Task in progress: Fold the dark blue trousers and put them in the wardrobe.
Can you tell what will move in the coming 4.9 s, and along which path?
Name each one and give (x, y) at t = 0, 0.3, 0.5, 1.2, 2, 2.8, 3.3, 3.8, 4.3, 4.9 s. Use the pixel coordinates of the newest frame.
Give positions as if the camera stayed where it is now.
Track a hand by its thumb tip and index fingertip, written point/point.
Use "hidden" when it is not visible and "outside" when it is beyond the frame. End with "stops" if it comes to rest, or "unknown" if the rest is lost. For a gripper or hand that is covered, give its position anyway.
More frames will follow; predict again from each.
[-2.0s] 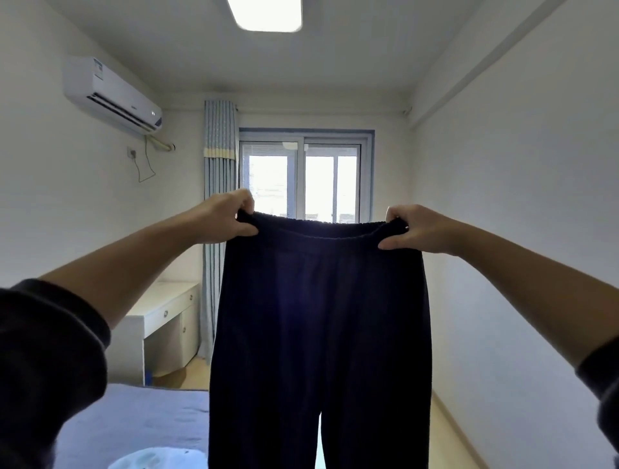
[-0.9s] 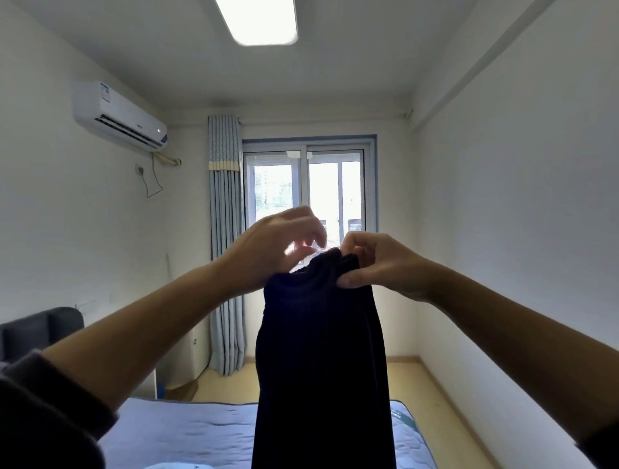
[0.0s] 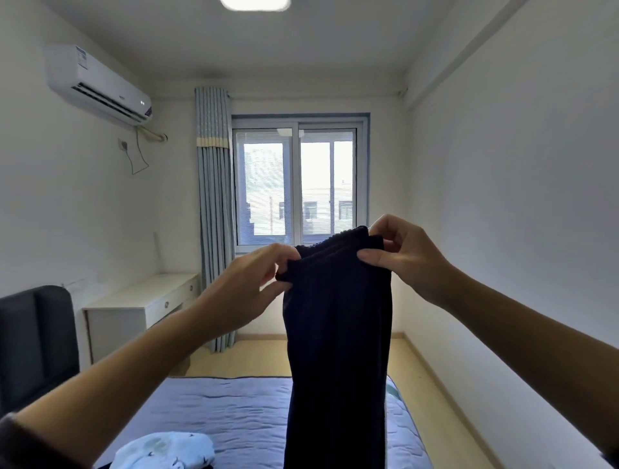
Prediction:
dark blue trousers: (337, 363) (328, 367) (328, 367) (281, 371) (275, 371) (304, 348) (317, 338) (299, 350) (324, 310) (337, 280)
left hand: (290, 284)/(298, 264) (287, 271)/(289, 271) (283, 257)/(290, 257) (256, 254)/(265, 255) (250, 245)/(256, 252) (250, 250)/(245, 249) (284, 241)/(291, 226) (289, 266)/(287, 259) (290, 235)/(288, 248) (319, 196)/(314, 190)
right hand: (358, 254)/(369, 247) (354, 282)/(341, 253) (352, 285)/(336, 268) (325, 307)/(315, 284) (323, 318)/(302, 300) (340, 241)/(330, 250) (343, 241)/(335, 220) (341, 266)/(338, 269) (341, 230)/(344, 233) (356, 182)/(355, 183)

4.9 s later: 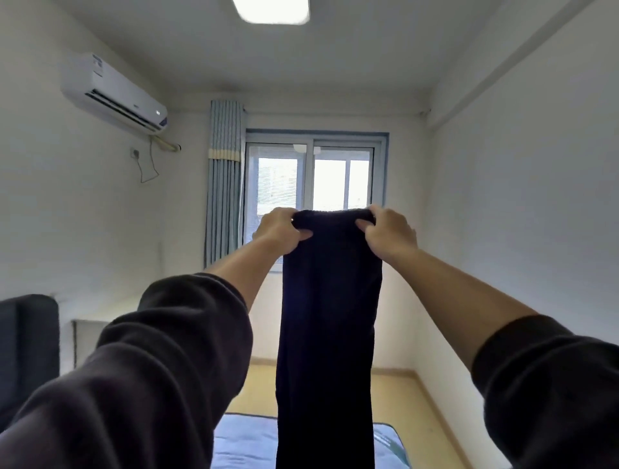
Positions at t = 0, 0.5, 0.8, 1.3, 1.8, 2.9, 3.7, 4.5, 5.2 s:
dark blue trousers: (327, 348) outside outside hidden outside outside outside outside outside
left hand: (311, 231)/(306, 221) (321, 455)/(324, 431) outside unknown
right hand: (360, 216)/(361, 216) (381, 443)/(388, 443) outside unknown

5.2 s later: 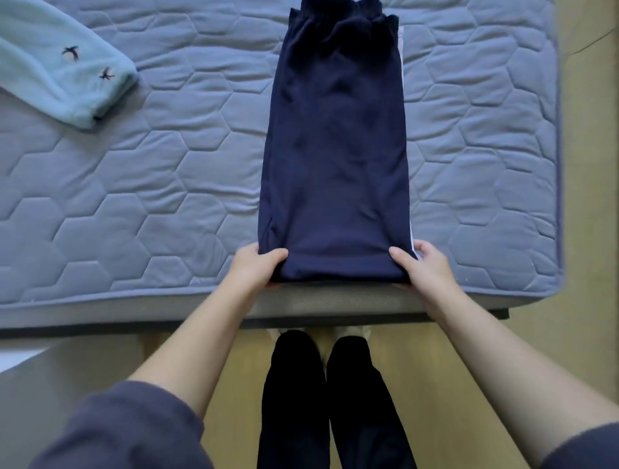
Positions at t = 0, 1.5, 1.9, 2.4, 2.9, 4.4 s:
dark blue trousers: (337, 155) (337, 142) (339, 141) (330, 205) hidden hidden
left hand: (285, 252)/(283, 249) (326, 147)/(317, 110) (298, 155)/(290, 159) (196, 169)/(214, 200) unknown
right hand: (389, 250)/(395, 245) (349, 141)/(363, 107) (382, 154)/(385, 155) (464, 168)/(443, 182) unknown

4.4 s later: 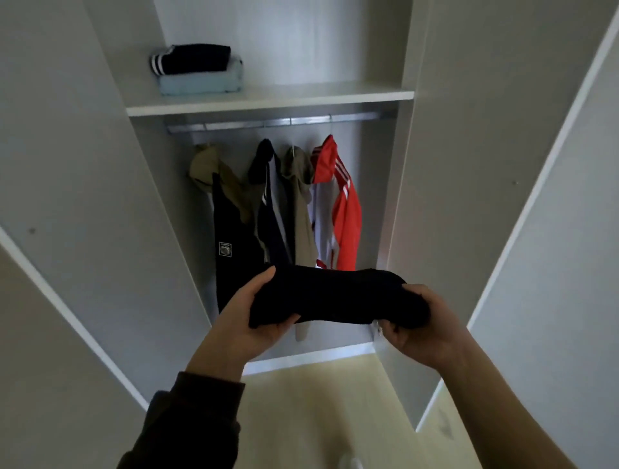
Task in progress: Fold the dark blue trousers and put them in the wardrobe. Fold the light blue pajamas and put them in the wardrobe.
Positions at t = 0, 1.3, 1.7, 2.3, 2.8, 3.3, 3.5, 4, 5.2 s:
dark blue trousers: (336, 296) outside (202, 46) (198, 49) (195, 46) (195, 46) (195, 46) (195, 46) hidden
left hand: (281, 272)/(292, 278) outside (175, 30)/(179, 41) (167, 38)/(163, 35) (196, 41)/(190, 31) (181, 46)/(177, 32) (187, 41)/(183, 29) (189, 38)/(180, 33) outside
right hand: (405, 300)/(379, 290) outside (227, 33)/(226, 51) (214, 41)/(213, 38) (206, 22)/(209, 7) (200, 49)/(209, 47) (197, 42)/(200, 31) (220, 39)/(219, 40) outside

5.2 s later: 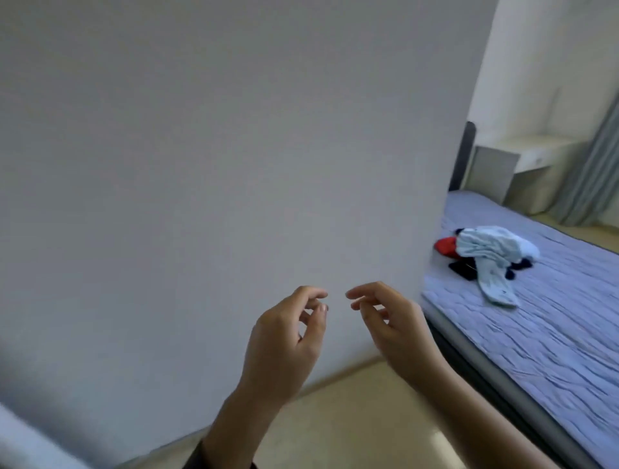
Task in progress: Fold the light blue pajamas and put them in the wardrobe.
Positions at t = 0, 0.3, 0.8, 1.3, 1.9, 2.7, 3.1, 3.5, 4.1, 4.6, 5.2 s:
light blue fleece pajama top with bird print: (493, 251) (493, 251) (493, 251) (493, 251) (495, 254) (502, 266) (502, 267) (505, 266) (590, 251) outside outside
left hand: (326, 306)/(333, 297) (424, 252)/(429, 253) (504, 247)/(511, 248) (515, 275)/(521, 276) (496, 297)/(485, 294) (489, 301)/(486, 301) (487, 275)/(491, 275) (506, 283)/(508, 280) (591, 216)/(588, 206) outside outside
right hand: (365, 306)/(346, 299) (469, 264)/(455, 255) (548, 262)/(538, 253) (545, 278)/(538, 272) (510, 308)/(521, 309) (511, 294)/(517, 297) (510, 293)/(521, 287) (518, 286)/(519, 284) outside outside outside

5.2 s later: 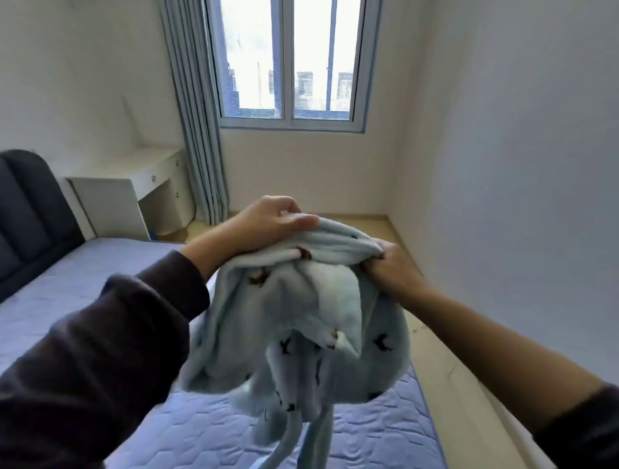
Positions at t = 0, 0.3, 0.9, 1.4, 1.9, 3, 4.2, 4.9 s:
light blue fleece pajama top with bird print: (295, 319) (286, 305) (308, 295) (310, 322) (306, 348) (307, 397) (321, 438) (297, 429)
left hand: (318, 221)/(303, 226) (242, 213)/(244, 207) (271, 227)/(279, 218) (251, 321)/(256, 324) (268, 392)/(266, 393) (230, 447)/(239, 440) (299, 429)/(296, 400) (249, 397)/(248, 391)
right hand: (358, 260)/(350, 258) (349, 227)/(344, 226) (382, 196)/(363, 182) (292, 319)/(286, 301) (318, 399)/(313, 397) (356, 451)/(350, 443) (340, 439)/(351, 415) (318, 391)/(320, 371)

